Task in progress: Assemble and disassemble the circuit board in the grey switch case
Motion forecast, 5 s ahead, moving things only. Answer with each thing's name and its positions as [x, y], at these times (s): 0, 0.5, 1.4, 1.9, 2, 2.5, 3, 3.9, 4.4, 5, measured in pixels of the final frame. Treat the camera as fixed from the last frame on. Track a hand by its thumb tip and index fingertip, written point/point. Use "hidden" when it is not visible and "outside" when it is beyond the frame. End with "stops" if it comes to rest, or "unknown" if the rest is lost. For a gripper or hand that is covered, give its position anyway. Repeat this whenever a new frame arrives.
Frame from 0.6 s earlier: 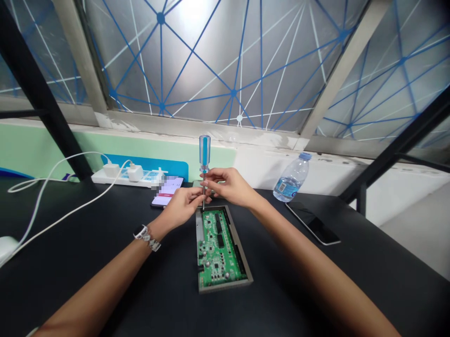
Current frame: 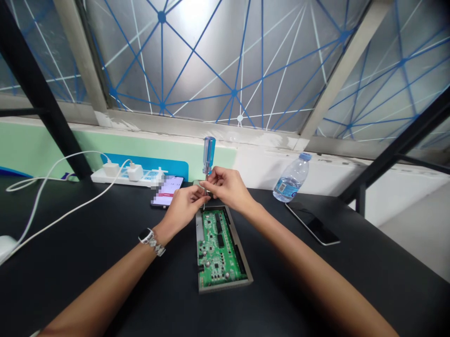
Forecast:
blue-handled screwdriver: [207, 171] [209, 172] [209, 171] [211, 172] [212, 172] [212, 172] [213, 172] [214, 173] [232, 163] [288, 220]
grey switch case base with green circuit board: [221, 249] [221, 249] [221, 249] [221, 249] [221, 249] [221, 249] [214, 248] [228, 249] [230, 251] [234, 253]
left hand: [211, 198]/[209, 199] [211, 198]/[216, 200] [212, 198]/[213, 202] [212, 199]/[215, 200] [212, 199]/[215, 201] [210, 198]/[212, 200] [201, 208]/[207, 209] [203, 208]/[205, 211] [202, 213]/[201, 215] [248, 237]/[245, 228]
right hand: [203, 184]/[209, 185] [206, 185]/[200, 184] [204, 186]/[203, 186] [208, 178]/[204, 170] [211, 178]/[205, 172] [206, 173]/[219, 176] [207, 172]/[221, 177] [209, 173]/[220, 177] [226, 164]/[234, 172] [272, 193]/[266, 203]

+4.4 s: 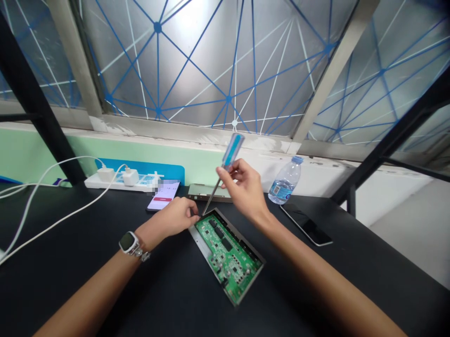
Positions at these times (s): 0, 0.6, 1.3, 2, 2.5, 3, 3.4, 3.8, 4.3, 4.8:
blue-handled screwdriver: [224, 169] [291, 222] [264, 228] [253, 211] stops
grey switch case base with green circuit board: [226, 255] [230, 256] [209, 229] [207, 233] [210, 225] [210, 220] [207, 229] stops
grey metal switch case cover: [210, 193] [210, 193] [210, 193] [212, 191] [220, 172] [232, 211] [226, 220] stops
left hand: [198, 217]/[197, 219] [243, 239]/[241, 231] [203, 200]/[201, 189] [197, 209]/[195, 201] [199, 205]/[197, 197] [205, 202]/[201, 193] [208, 205]/[203, 194] [209, 206]/[203, 192] [208, 206]/[202, 191] [211, 211]/[203, 193]
right hand: [220, 168]/[229, 176] [266, 196]/[261, 205] [250, 224]/[252, 222] [232, 204]/[230, 193] [227, 180]/[228, 175] [244, 203]/[233, 208] [237, 213]/[226, 216] [237, 216]/[226, 218] [242, 212]/[230, 216] [237, 218]/[228, 226]

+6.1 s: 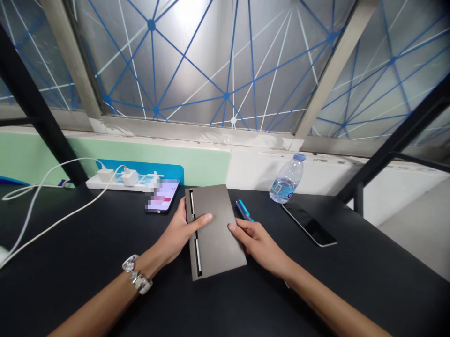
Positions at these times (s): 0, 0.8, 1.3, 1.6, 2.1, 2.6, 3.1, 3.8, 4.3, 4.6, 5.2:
left hand: [210, 214]/[201, 195] [212, 215]/[203, 196] [217, 218]/[204, 198] [218, 218]/[205, 200] [216, 218]/[206, 201] [216, 215]/[206, 202] [214, 215]/[205, 201] [212, 214]/[205, 199] [211, 211]/[207, 198] [198, 199]/[201, 193] [217, 215]/[208, 201]
right hand: [231, 223]/[219, 228] [230, 225]/[222, 230] [232, 225]/[223, 224] [230, 228]/[225, 226] [231, 229]/[228, 233] [232, 225]/[229, 235] [231, 226]/[224, 231] [234, 222]/[227, 230] [235, 221]/[225, 217] [237, 220]/[227, 219] [232, 223]/[223, 214]

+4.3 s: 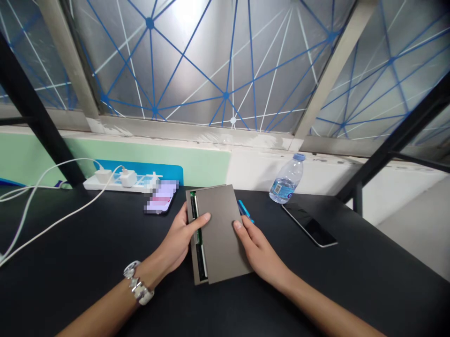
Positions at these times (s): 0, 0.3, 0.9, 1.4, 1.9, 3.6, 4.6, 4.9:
grey switch case base with green circuit board: [196, 241] [196, 236] [197, 245] [195, 244] [194, 242] [193, 241] [189, 243] [186, 240]
grey metal switch case cover: [222, 234] [223, 232] [221, 235] [220, 236] [219, 236] [219, 235] [214, 236] [213, 233]
left hand: [211, 213]/[207, 199] [198, 200]/[201, 194] [217, 216]/[208, 202] [215, 218]/[205, 201] [205, 204]/[206, 197] [206, 206]/[204, 195] [213, 210]/[208, 199] [207, 204]/[206, 196]
right hand: [235, 222]/[225, 218] [238, 221]/[227, 220] [233, 224]/[223, 215] [232, 225]/[223, 225] [235, 225]/[224, 222] [232, 225]/[222, 224] [226, 229]/[225, 233] [226, 241]/[222, 227]

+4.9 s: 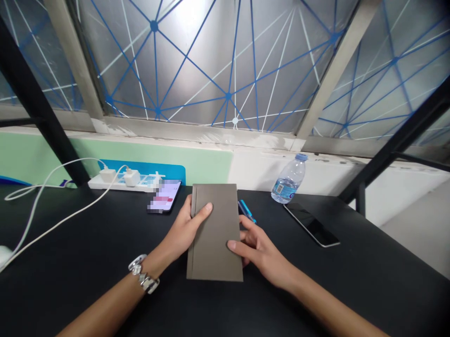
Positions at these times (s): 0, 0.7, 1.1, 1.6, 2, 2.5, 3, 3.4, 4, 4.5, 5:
blue-handled screwdriver: [251, 217] [251, 217] [251, 217] [251, 217] [260, 232] [262, 209] [276, 207] [276, 211] [270, 176] [244, 180] [244, 182]
grey switch case base with green circuit board: [191, 238] [211, 219] [211, 222] [209, 207] [211, 212] stops
grey metal switch case cover: [216, 232] [190, 225] [185, 227] hidden hidden hidden hidden hidden hidden hidden hidden
left hand: [210, 203]/[209, 196] [178, 213]/[180, 216] [179, 203]/[181, 208] [212, 221]/[215, 224] [209, 219]/[213, 222] [211, 209]/[210, 213] [211, 207]/[212, 211] [211, 208]/[212, 212] [229, 212]/[228, 213] stops
right hand: [229, 240]/[225, 226] [245, 232]/[228, 215] [237, 233]/[220, 220] [221, 226]/[209, 216] [245, 222]/[250, 221] [256, 205]/[261, 213] [258, 206]/[256, 208] [258, 210]/[255, 210] [244, 183]/[242, 194] [230, 189]/[234, 201] [229, 191]/[233, 202]

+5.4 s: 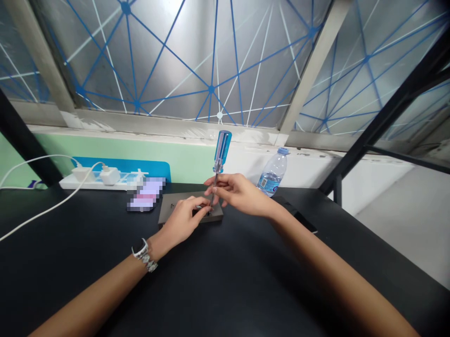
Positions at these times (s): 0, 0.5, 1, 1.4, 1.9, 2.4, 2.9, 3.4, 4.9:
left hand: [210, 207]/[214, 208] [218, 204]/[212, 205] [215, 204]/[220, 205] [218, 204]/[213, 204] [213, 203]/[219, 205] [216, 203]/[212, 205] [216, 205]/[217, 201] [213, 203]/[217, 207] [217, 206]/[212, 204]
right hand: [212, 190]/[204, 188] [206, 188]/[214, 192] [210, 190]/[203, 185] [207, 188]/[214, 191] [211, 190]/[205, 185] [205, 187]/[213, 185] [209, 190]/[212, 189] [208, 189]/[204, 181] [206, 188]/[216, 189]

